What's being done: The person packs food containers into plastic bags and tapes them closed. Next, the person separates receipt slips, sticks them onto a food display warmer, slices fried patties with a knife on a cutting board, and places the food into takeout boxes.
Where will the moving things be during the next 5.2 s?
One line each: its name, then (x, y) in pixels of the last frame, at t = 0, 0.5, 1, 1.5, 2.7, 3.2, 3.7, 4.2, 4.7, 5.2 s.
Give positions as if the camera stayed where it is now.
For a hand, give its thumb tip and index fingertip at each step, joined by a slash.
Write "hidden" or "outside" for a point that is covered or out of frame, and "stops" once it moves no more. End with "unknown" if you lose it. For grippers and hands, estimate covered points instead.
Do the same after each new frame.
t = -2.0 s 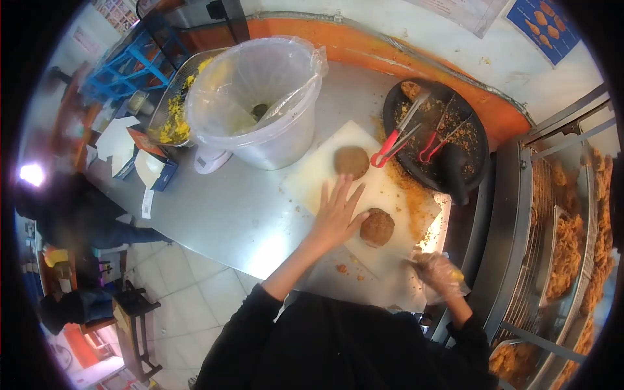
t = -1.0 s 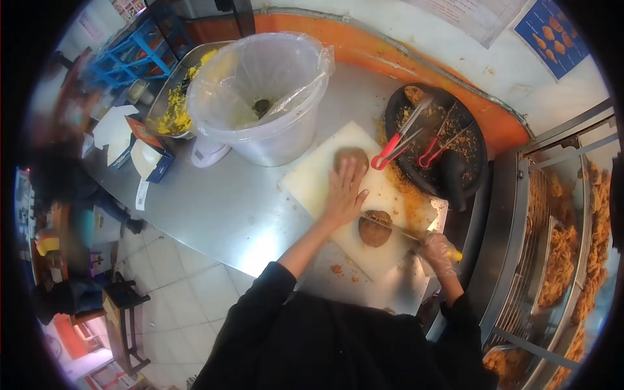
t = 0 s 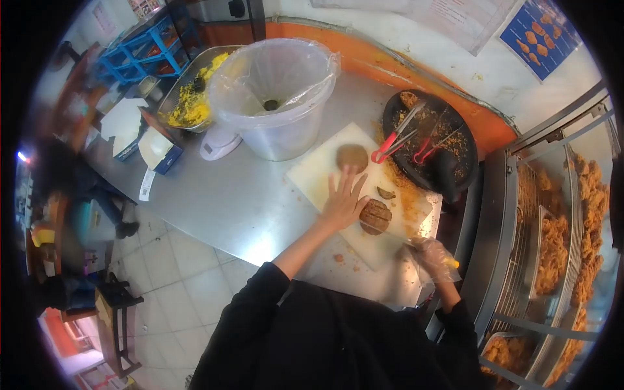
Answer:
yellow-handled knife: (409, 243) (409, 240) (408, 194) stops
brown fried patty: (375, 216) (375, 216) (372, 220) (374, 211) (375, 218) (379, 224) (377, 221) (347, 219) (184, 168) (155, 155)
left hand: (368, 195)/(365, 170) (360, 185)/(354, 161) (257, 258)/(253, 248) (267, 263)/(265, 253) (265, 263)/(265, 255) (209, 227)/(210, 221) (178, 222)/(181, 218) (148, 181)/(147, 176) (144, 175)/(134, 169) (151, 190)/(146, 180)
right hand: (408, 244)/(413, 240) (418, 246)/(429, 249) (374, 241)/(381, 202) (421, 218)/(429, 194) (364, 228)/(366, 207) (363, 229)/(367, 221) (362, 222)/(364, 216) (336, 218)/(342, 213) (170, 165)/(177, 152) (145, 166)/(146, 160)

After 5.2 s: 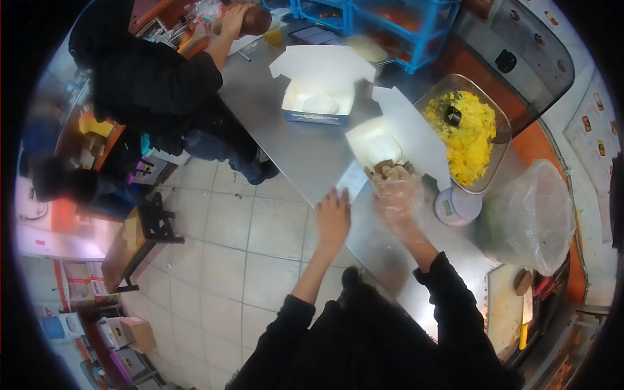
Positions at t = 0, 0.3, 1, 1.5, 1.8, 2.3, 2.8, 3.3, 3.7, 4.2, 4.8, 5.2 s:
yellow-handled knife: (527, 317) (527, 317) (527, 317) (527, 317) (527, 317) (527, 317) (527, 317) (525, 320) (516, 337) (510, 327) (505, 332) (505, 339)
brown fried patty: (523, 282) (523, 282) (523, 282) (525, 279) (523, 275) (521, 284) (507, 318) stops
blue and white takeout box: (380, 146) (376, 154) (374, 158) (381, 161) stops
white receipt slip: (350, 183) (356, 199) (357, 210) (353, 218) stops
left hand: (346, 205)/(346, 188) (358, 234)/(354, 215) (348, 240)/(352, 228) (353, 237)/(350, 223) (396, 253)/(397, 241) (446, 308)/(450, 300) (466, 342)/(472, 335) (504, 332)/(511, 327) (549, 332)/(560, 322) (526, 301)/(534, 286) (521, 307)/(530, 290) (520, 310)/(528, 293)
right hand: (374, 182)/(378, 173) (397, 183)/(397, 178) (402, 187)/(402, 179) (529, 281)/(539, 281) (524, 275)/(529, 275) (521, 297)/(535, 289) (505, 327)/(520, 313) (524, 333)/(531, 322) (518, 347)/(521, 342) (513, 331)/(514, 329) (508, 339)/(509, 334) (508, 341)/(509, 340)

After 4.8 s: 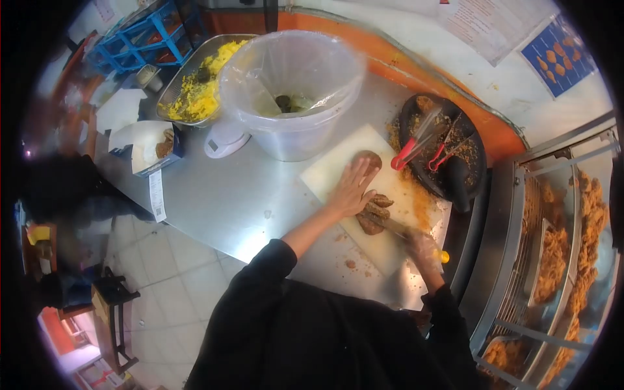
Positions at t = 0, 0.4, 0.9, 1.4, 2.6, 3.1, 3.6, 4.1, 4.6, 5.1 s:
yellow-handled knife: (402, 232) (401, 240) (436, 247) (403, 201) stops
brown fried patty: (373, 214) (373, 214) (373, 214) (373, 214) (373, 214) (373, 214) (367, 212) (374, 209) (379, 209) (389, 213)
left hand: (375, 190)/(375, 164) (375, 194)/(373, 169) (325, 183)/(324, 163) (291, 254)/(289, 244) (364, 278)/(360, 262) (386, 271)/(383, 265) (369, 291)/(370, 287) (334, 277)/(338, 275) (319, 277)/(320, 275) (317, 275)/(318, 272)
right hand: (409, 238)/(409, 232) (408, 241)/(408, 239) (429, 239)/(438, 243) (365, 270)/(374, 248) (364, 247)/(391, 202) (381, 245)/(401, 221) (368, 230)/(362, 193) (365, 216)/(366, 204) (369, 220)/(378, 203) (385, 212)/(382, 199)

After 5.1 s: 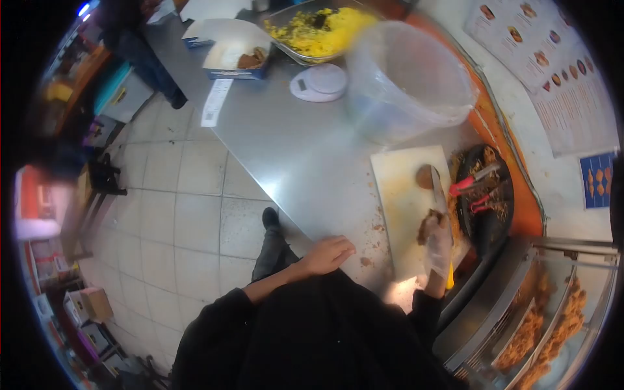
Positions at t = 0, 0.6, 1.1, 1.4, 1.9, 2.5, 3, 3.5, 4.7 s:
brown fried patty: (428, 227) (200, 31) (215, 29) (225, 26) stops
plastic-lined translucent bucket: (409, 82) (409, 82) (409, 82) (409, 82) (409, 82) (409, 82) (409, 82) (409, 82) (392, 128)
left hand: (351, 251)/(352, 249) (200, 102)/(200, 98) (208, 98)/(204, 88) (207, 99)/(205, 88) (206, 107)/(208, 91) unknown
right hand: (429, 224)/(430, 212) (189, 17)/(191, 18) (211, 26)/(213, 25) (207, 21)/(207, 16) (258, 7)/outside (301, 29)/(312, 29) (309, 34)/(317, 37) (315, 37)/(322, 42) (386, 115)/(386, 122)

